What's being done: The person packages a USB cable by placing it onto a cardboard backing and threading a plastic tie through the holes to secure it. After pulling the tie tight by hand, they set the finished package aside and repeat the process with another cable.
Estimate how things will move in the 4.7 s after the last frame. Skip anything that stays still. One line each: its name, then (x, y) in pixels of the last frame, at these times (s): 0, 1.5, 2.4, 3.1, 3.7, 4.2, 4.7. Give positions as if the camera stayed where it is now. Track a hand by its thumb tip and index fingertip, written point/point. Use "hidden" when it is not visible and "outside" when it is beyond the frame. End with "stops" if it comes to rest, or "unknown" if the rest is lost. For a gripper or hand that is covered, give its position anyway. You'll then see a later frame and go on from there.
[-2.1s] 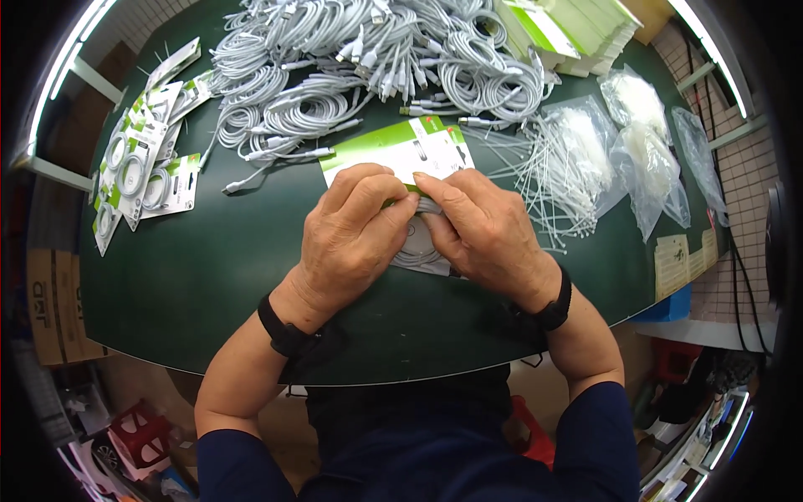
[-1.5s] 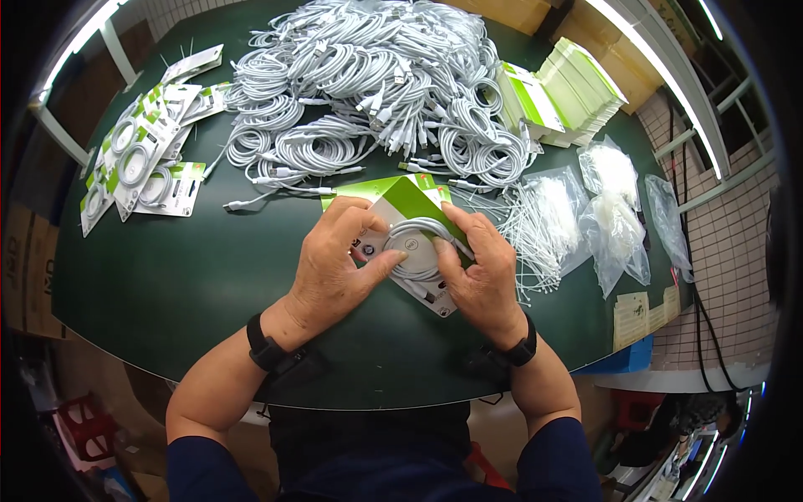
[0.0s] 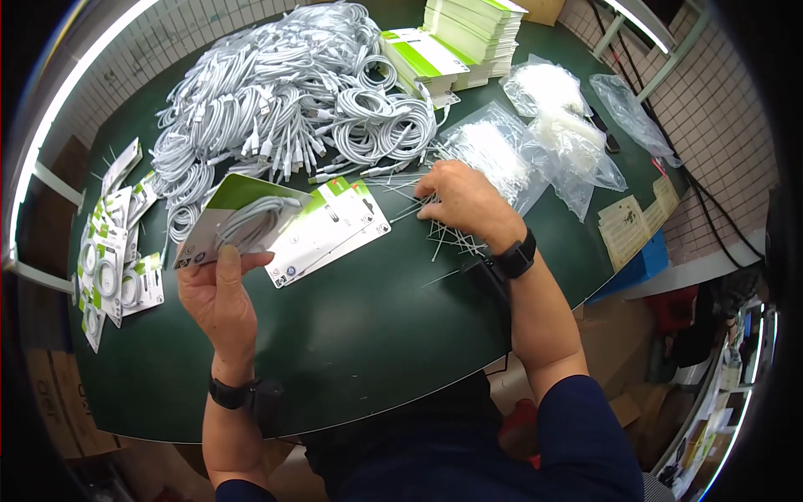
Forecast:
green and white backing card: (238, 220) (274, 240) (283, 238) (297, 243) (297, 249) (302, 252) (348, 322)
white plastic zip tie: hidden (413, 198) (410, 198) (362, 213) (393, 294) (385, 288) (391, 294)
left hand: (221, 247)/(217, 223) (271, 259)/(263, 243) (311, 271)/(284, 254) (323, 275)/(298, 266) (330, 280)/(307, 275) (329, 282)/(312, 275) (348, 320)/(346, 316)
right hand: (421, 206)/(423, 196) (410, 162)/(409, 154) (381, 211)/(370, 199) (373, 223)/(374, 218) (356, 281)/(349, 273) (353, 282)/(343, 276) (375, 324)/(363, 310)

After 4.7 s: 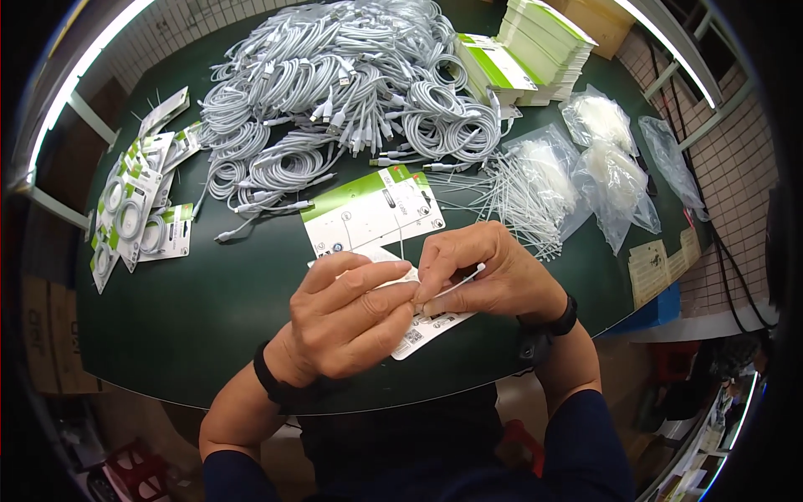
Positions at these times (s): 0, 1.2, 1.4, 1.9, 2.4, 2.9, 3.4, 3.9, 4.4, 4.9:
green and white backing card: (404, 307) (394, 278) (396, 275) (383, 248) (375, 245) (388, 255) (403, 272) stops
coiled white USB cable: hidden (394, 276) (396, 275) (392, 250) (387, 248) (395, 256) (406, 272) stops
white plastic zip tie: (452, 286) (389, 264) (389, 261) (391, 255) (392, 267) (407, 290) (424, 253) (405, 253) (408, 263) (408, 263)
left hand: (403, 306)/(404, 300) (367, 232)/(379, 222) (378, 246)/(384, 226) (369, 243)/(368, 213) (360, 238)/(360, 211) (373, 244)/(375, 218) (391, 253)/(391, 225) stops
right hand: (429, 313)/(422, 298) (403, 264)/(393, 260) (409, 263)/(404, 253) (396, 289)/(410, 283) (391, 322)/(425, 307) (397, 302)/(397, 294) (417, 262)/(423, 247) (422, 249)/(408, 243) (422, 261)/(411, 259) (420, 262)/(411, 259)

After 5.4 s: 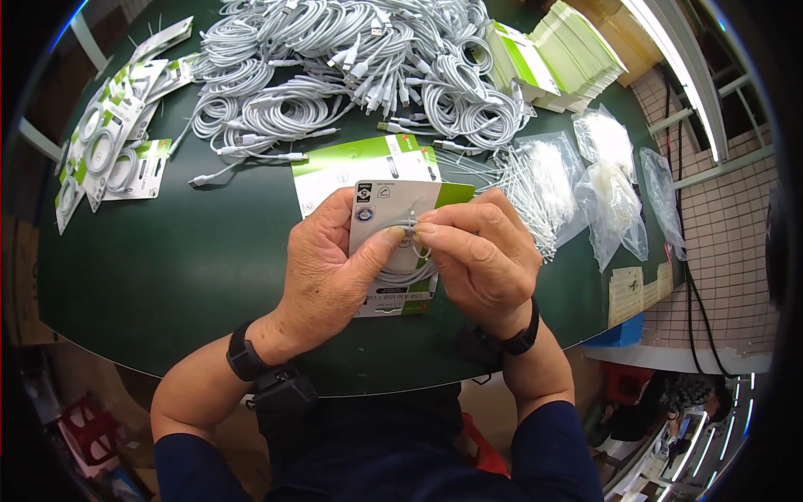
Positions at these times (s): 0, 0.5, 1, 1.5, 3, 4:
green and white backing card: (401, 247) (411, 247) (414, 267) (481, 273) (398, 252) (472, 225)
coiled white USB cable: (404, 251) (408, 265) (408, 266) (415, 278) (380, 242) (400, 205)
white plastic zip tie: (414, 241) (414, 242) (415, 249) (415, 261) (379, 206) (403, 178)
left hand: (397, 234)/(396, 198) (400, 244)/(400, 208) (396, 246)/(397, 211) (398, 258)/(398, 219) (375, 204)/(360, 169) (384, 256)/(399, 240)
right hand: (428, 233)/(426, 228) (429, 243)/(421, 241) (437, 240)/(442, 214) (427, 219)/(412, 215) (458, 179)/(439, 172) (411, 216)/(404, 189)

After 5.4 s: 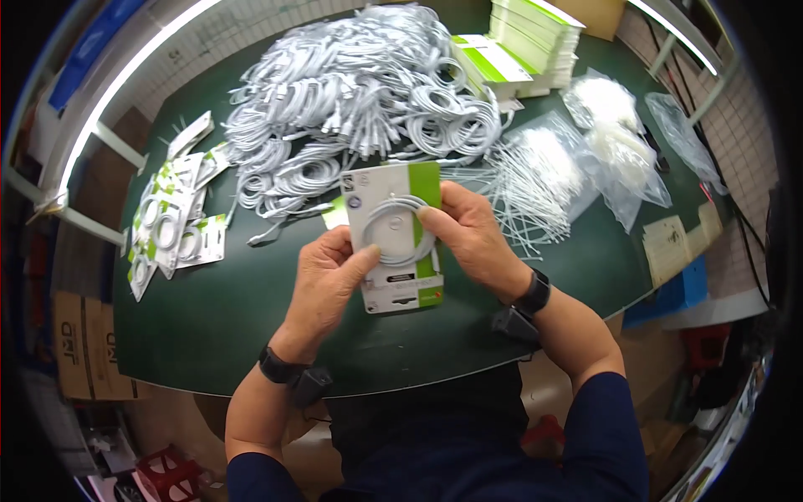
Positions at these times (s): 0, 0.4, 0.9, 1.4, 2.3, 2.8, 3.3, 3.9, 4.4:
green and white backing card: (395, 236) (269, 195) (166, 147) (180, 156) stops
coiled white USB cable: (399, 231) (259, 182) hidden hidden hidden hidden hidden hidden hidden
coiled white USB cable: (307, 173) (307, 173) (307, 173) (307, 173) (275, 138) (403, 188) (413, 217) (393, 235) (394, 258)
left hand: (379, 251)/(384, 242) (242, 201)/(250, 198) (209, 197)/(215, 194) (318, 201)/(318, 178) (261, 144)/(265, 138) (378, 210)/(385, 200) (379, 213)/(404, 209) (348, 203)/(376, 195) (401, 243)/(402, 221)
right hand: (420, 211)/(406, 204) (433, 229)/(424, 219) (416, 258)/(413, 249) (412, 264)/(411, 256) (407, 268)/(406, 260) (388, 281)/(380, 285) (429, 215)/(406, 217) (434, 210)/(404, 217) (407, 256)/(403, 283)

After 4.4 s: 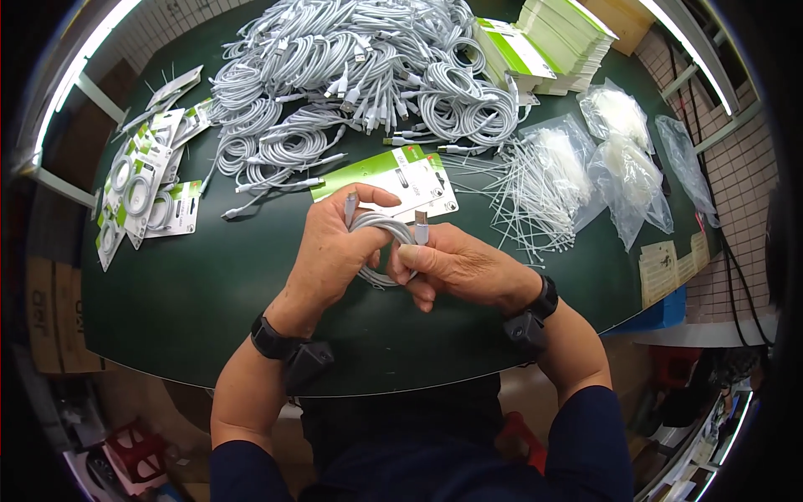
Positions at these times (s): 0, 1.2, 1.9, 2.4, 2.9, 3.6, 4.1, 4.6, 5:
green and white backing card: (376, 184) (376, 184) (376, 184) (376, 184) (376, 184) (388, 194) (388, 214) (393, 218) (391, 226)
coiled white USB cable: (380, 248) (407, 213) (399, 227) (405, 245) (396, 216) (445, 149) (445, 157) (443, 164) (439, 165)
left hand: (391, 232)/(393, 206) (426, 260)/(440, 216) (413, 272)/(441, 260) (393, 285)/(431, 282) (384, 257)/(414, 254) (368, 235)/(364, 168) (354, 245)/(370, 190) (358, 243)/(377, 185) (357, 271)/(382, 201)
right hand: (398, 249)/(390, 277) (436, 196)/(423, 170) (427, 265)/(421, 238) (434, 290)/(427, 269) (430, 257)/(423, 243) (456, 193)/(462, 173) (450, 195)/(456, 176) (447, 199)/(451, 182) (441, 198)/(446, 181)

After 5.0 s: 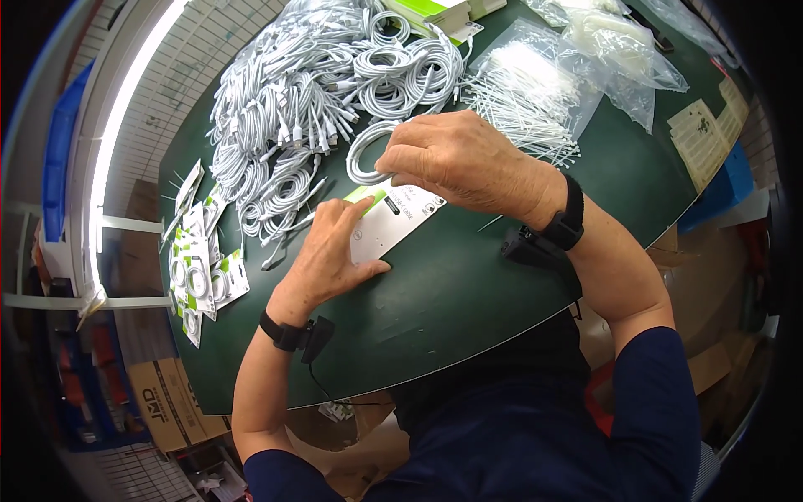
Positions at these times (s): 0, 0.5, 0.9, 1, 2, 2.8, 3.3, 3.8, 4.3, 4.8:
green and white backing card: (389, 218) (434, 292) (437, 289) (433, 290) (442, 356) (362, 207) (371, 235) (368, 226) (378, 206) (356, 221)
coiled white USB cable: (380, 153) (383, 157) (376, 165) (375, 166) (381, 179) (367, 179) (366, 180) (357, 207) (369, 190) (362, 208)
left hand: (380, 268)/(372, 200) (424, 367)/(427, 309) (456, 360)/(416, 285) (463, 368)/(427, 290) (447, 378)/(452, 335) (400, 225)/(397, 224) (377, 266)/(396, 249) (375, 243)/(389, 225) (388, 231)/(399, 206) (360, 224)/(375, 212)
right hand: (399, 179)/(393, 164) (404, 183)/(396, 168) (402, 189)/(389, 177) (403, 189)/(390, 177) (410, 197)/(392, 188) (395, 199)/(377, 185) (393, 202)/(374, 189) (398, 234)/(367, 228) (406, 217)/(376, 213) (396, 247)/(370, 237)

